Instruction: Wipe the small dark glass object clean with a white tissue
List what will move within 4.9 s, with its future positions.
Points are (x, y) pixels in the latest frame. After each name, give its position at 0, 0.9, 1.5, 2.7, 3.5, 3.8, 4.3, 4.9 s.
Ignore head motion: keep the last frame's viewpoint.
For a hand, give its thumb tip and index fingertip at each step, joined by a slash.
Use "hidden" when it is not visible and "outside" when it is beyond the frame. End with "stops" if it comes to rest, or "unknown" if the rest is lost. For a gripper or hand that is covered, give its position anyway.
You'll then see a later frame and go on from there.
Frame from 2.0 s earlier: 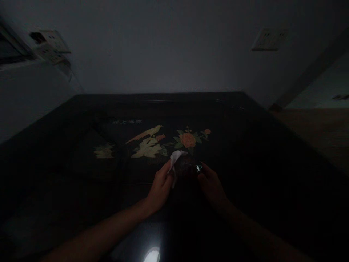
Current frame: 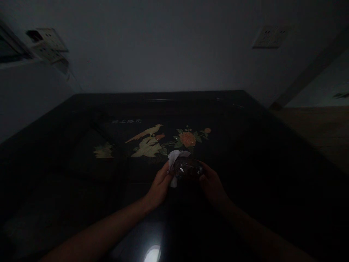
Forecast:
small dark glass object: (189, 167) (192, 166) (195, 168) (195, 167) (191, 164) (191, 164) (200, 167) (192, 164)
white tissue: (175, 164) (177, 166) (184, 169) (184, 168) (177, 168) (177, 166) (189, 170) (178, 168)
left hand: (176, 169)/(180, 160) (176, 174)/(180, 158) (179, 182)/(186, 162) (178, 180)/(184, 160) (178, 175)/(183, 161) (178, 172)/(183, 161) (182, 182)/(191, 165) (180, 172)/(184, 160)
right hand: (200, 175)/(189, 163) (199, 169)/(193, 162) (193, 171)/(193, 162) (198, 170)/(196, 162) (199, 171)/(196, 163) (198, 170)/(198, 161) (196, 166)/(200, 160) (197, 169)/(199, 161)

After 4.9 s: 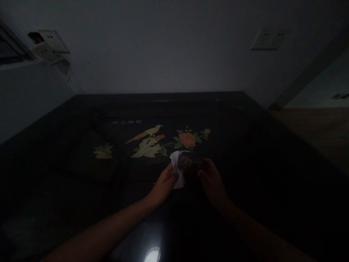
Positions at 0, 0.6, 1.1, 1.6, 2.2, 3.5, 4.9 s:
small dark glass object: (191, 164) (195, 163) (201, 163) (201, 167) (203, 167) (202, 171) (203, 172)
white tissue: (178, 168) (181, 170) (174, 161) (185, 173) (188, 176) (186, 171) (187, 173)
left hand: (180, 173)/(184, 160) (182, 174)/(186, 163) (175, 161)/(173, 153) (178, 178)/(191, 163) (179, 181)/(193, 166) (179, 180)/(196, 164) (182, 181)/(198, 168)
right hand: (197, 169)/(198, 162) (201, 164)/(204, 159) (211, 159)/(202, 154) (212, 159)/(197, 159) (211, 157)/(196, 159) (208, 159)/(192, 161) (208, 158)/(192, 162)

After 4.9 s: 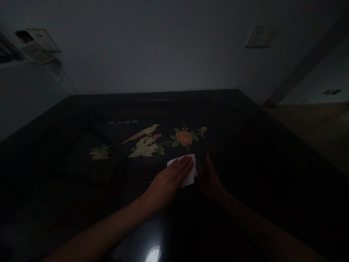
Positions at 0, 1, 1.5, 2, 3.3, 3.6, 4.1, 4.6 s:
small dark glass object: (200, 168) (202, 170) (199, 167) (194, 162) (198, 171) (194, 161) (198, 162) (199, 167)
white tissue: (184, 170) (188, 173) (187, 175) (192, 180) (185, 168) (191, 178) (188, 179) (181, 167)
left hand: (179, 178)/(194, 165) (180, 184)/(197, 167) (181, 186)/(194, 170) (184, 191)/(202, 173) (177, 180)/(193, 161) (185, 189)/(203, 174) (184, 190)/(200, 175) (173, 177)/(189, 160)

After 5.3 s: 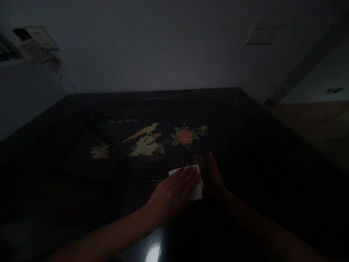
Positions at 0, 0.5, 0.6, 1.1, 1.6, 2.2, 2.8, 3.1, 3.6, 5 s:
white tissue: (189, 181) (192, 175) (189, 172) (185, 168) (189, 171) (189, 169) (190, 171) (189, 171) (192, 178) (191, 182)
left hand: (186, 194)/(199, 177) (182, 191)/(199, 166) (179, 187)/(196, 162) (180, 175)/(189, 157) (180, 187)/(197, 165) (178, 182)/(193, 163) (181, 187)/(197, 166) (181, 188)/(197, 165) (183, 191)/(200, 174) (191, 200)/(202, 178)
right hand: (206, 151)/(194, 159) (200, 160)/(191, 160) (200, 158)/(189, 161) (204, 153)/(193, 160) (203, 155)/(191, 158) (207, 151)/(195, 156) (204, 157)/(189, 160) (205, 158)/(189, 159) (209, 153)/(194, 162) (204, 157)/(189, 162)

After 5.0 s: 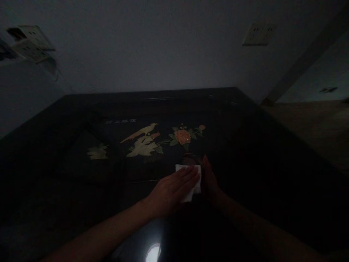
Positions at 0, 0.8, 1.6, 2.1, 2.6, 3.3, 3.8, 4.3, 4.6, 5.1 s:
small dark glass object: (192, 162) (193, 158) (214, 130) (208, 133) stops
white tissue: (189, 181) (177, 164) (176, 170) (178, 170) (177, 170) (178, 172) (177, 173) (190, 174) (212, 165) (222, 161)
left hand: (189, 198)/(199, 177) (179, 173)/(186, 157) (174, 160)/(175, 157) (177, 162)/(175, 158) (175, 161)/(175, 157) (176, 161)/(177, 158) (175, 160)/(175, 156) (189, 159)/(188, 156) (201, 154)/(198, 149) (214, 165)/(216, 152)
right hand: (202, 156)/(188, 161) (196, 160)/(189, 154) (208, 135)/(217, 121) (203, 138)/(211, 125) (203, 138)/(210, 125) (203, 139)/(209, 125) (211, 132)/(216, 122) (202, 178)/(196, 162) (220, 164)/(214, 151) (226, 158)/(220, 148)

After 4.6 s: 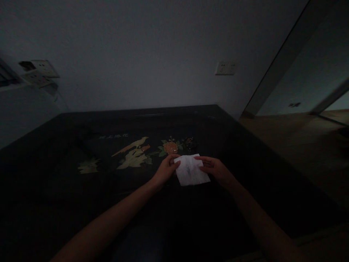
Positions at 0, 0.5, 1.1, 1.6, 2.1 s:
white tissue: (191, 170) (201, 167) (199, 167) stops
left hand: (182, 161)/(181, 157) (196, 170)/(197, 159) (196, 176)/(195, 162) (197, 176)/(195, 161) (197, 177)/(194, 159)
right hand: (198, 168)/(194, 158) (206, 164)/(201, 156) (208, 164)/(202, 155) (200, 161)/(198, 154) (197, 168)/(200, 155)

